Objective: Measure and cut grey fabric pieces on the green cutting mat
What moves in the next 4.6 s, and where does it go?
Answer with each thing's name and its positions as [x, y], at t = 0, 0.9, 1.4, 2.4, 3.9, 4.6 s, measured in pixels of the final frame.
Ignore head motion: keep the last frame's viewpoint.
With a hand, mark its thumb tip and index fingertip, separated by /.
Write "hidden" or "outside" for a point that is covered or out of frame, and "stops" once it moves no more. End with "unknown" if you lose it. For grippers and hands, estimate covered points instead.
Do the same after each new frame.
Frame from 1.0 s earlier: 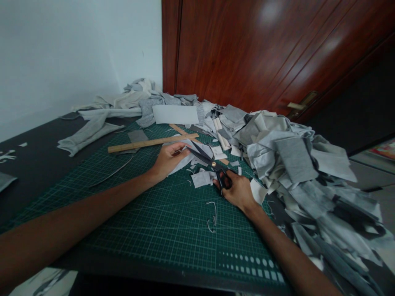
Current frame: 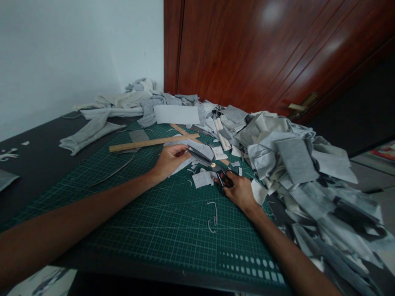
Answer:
light grey fabric strip: [186, 160] [187, 160] [187, 160] [182, 165] [186, 168] [186, 169]
left hand: [193, 154]/[193, 151] [194, 154]/[194, 153] [194, 153]/[194, 154] [191, 146]/[193, 151] [194, 156]/[197, 156] [195, 158]/[199, 156]

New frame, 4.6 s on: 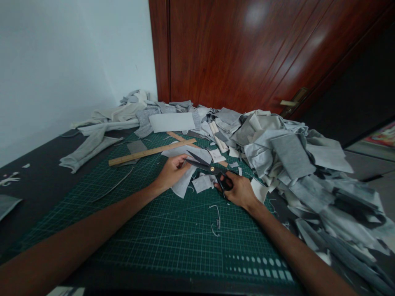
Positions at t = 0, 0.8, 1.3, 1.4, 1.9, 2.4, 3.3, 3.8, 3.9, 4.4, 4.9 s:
black tailor's scissors: [212, 169] [212, 169] [213, 169] [213, 168] [213, 169] [224, 162] [212, 170] stops
left hand: [193, 163]/[197, 162] [192, 162]/[196, 160] [192, 162]/[196, 159] [192, 162]/[196, 159] [193, 162]/[195, 163] [191, 160]/[190, 167] [192, 162]/[194, 163] stops

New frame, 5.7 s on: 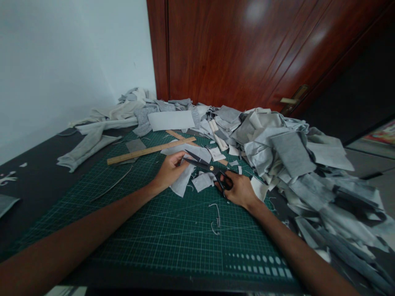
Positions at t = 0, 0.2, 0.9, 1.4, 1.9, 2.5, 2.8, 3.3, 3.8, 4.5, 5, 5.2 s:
right hand: [219, 184]/[224, 183] [219, 184]/[224, 183] [220, 184]/[224, 184] [222, 184]/[225, 184] [223, 183]/[225, 184] [224, 183]/[226, 185] [226, 183]/[227, 185] [227, 184]/[228, 185] [228, 183]/[230, 186] [228, 185]/[230, 188] [225, 184]/[229, 189] [222, 183]/[229, 190]

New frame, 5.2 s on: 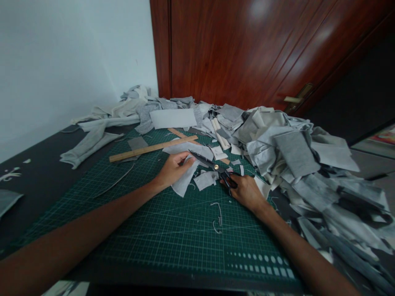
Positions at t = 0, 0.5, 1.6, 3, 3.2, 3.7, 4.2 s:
black tailor's scissors: [217, 167] [217, 167] [225, 160] [220, 163] [221, 163] [220, 163] [221, 171]
light grey fabric strip: [186, 174] [187, 175] [188, 177] [186, 182] [190, 169] [197, 184] [185, 152]
left hand: [194, 160]/[196, 162] [195, 160]/[196, 162] [195, 161]/[199, 163] [194, 171]/[200, 160] [194, 161]/[195, 150] [203, 169]/[205, 164] [187, 132]/[189, 131]
right hand: [224, 182]/[231, 188] [226, 182]/[232, 187] [226, 178]/[230, 180] [223, 179]/[229, 181] [223, 179]/[230, 182] [224, 179]/[230, 182] [216, 190]/[220, 184]

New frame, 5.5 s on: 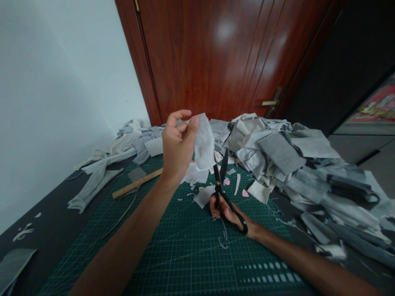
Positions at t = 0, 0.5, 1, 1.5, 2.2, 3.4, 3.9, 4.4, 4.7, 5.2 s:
light grey fabric strip: [204, 143] [205, 146] [204, 147] [202, 145] [198, 145] [206, 151] [207, 153] stops
left hand: [198, 116]/[193, 113] [200, 123]/[193, 120] [202, 122]/[193, 121] [203, 124]/[193, 121] [197, 123]/[190, 122] [207, 126]/[197, 127] [208, 129]/[198, 130] stops
right hand: [224, 212]/[214, 213] [219, 214]/[212, 212] [221, 213]/[216, 216] [219, 213]/[217, 217] [215, 215]/[219, 218] unknown

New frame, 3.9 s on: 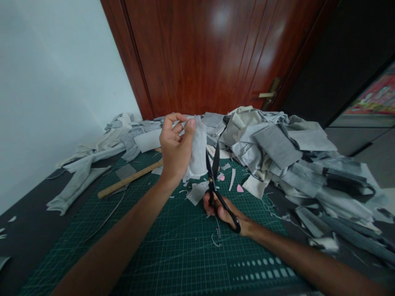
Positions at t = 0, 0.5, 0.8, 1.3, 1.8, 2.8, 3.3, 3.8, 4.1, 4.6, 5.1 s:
black tailor's scissors: [212, 180] [211, 183] [212, 183] [210, 183] [210, 184] [210, 183] [210, 181] [210, 181] [213, 179] [220, 174] [219, 180]
light grey fabric strip: [197, 148] [200, 150] [201, 149] [199, 149] [200, 150] [196, 147] [195, 146] [194, 144] [193, 145] [203, 156] [206, 159]
left hand: [197, 121]/[187, 122] [200, 122]/[188, 123] [201, 122]/[187, 123] [200, 121]/[187, 121] [200, 123]/[190, 122] [197, 120]/[187, 116] [195, 119]/[184, 114] [194, 118]/[183, 116] [199, 119]/[186, 116] [210, 131]/[198, 122] [214, 134]/[200, 127]
right hand: [221, 211]/[208, 211] [221, 215]/[208, 214] [221, 216]/[210, 213] [219, 216]/[209, 213] [217, 215]/[210, 213] [215, 215]/[210, 218] [212, 215]/[211, 218] [209, 213]/[212, 217] [212, 210]/[213, 213] [217, 201]/[213, 203] [218, 206]/[209, 207]

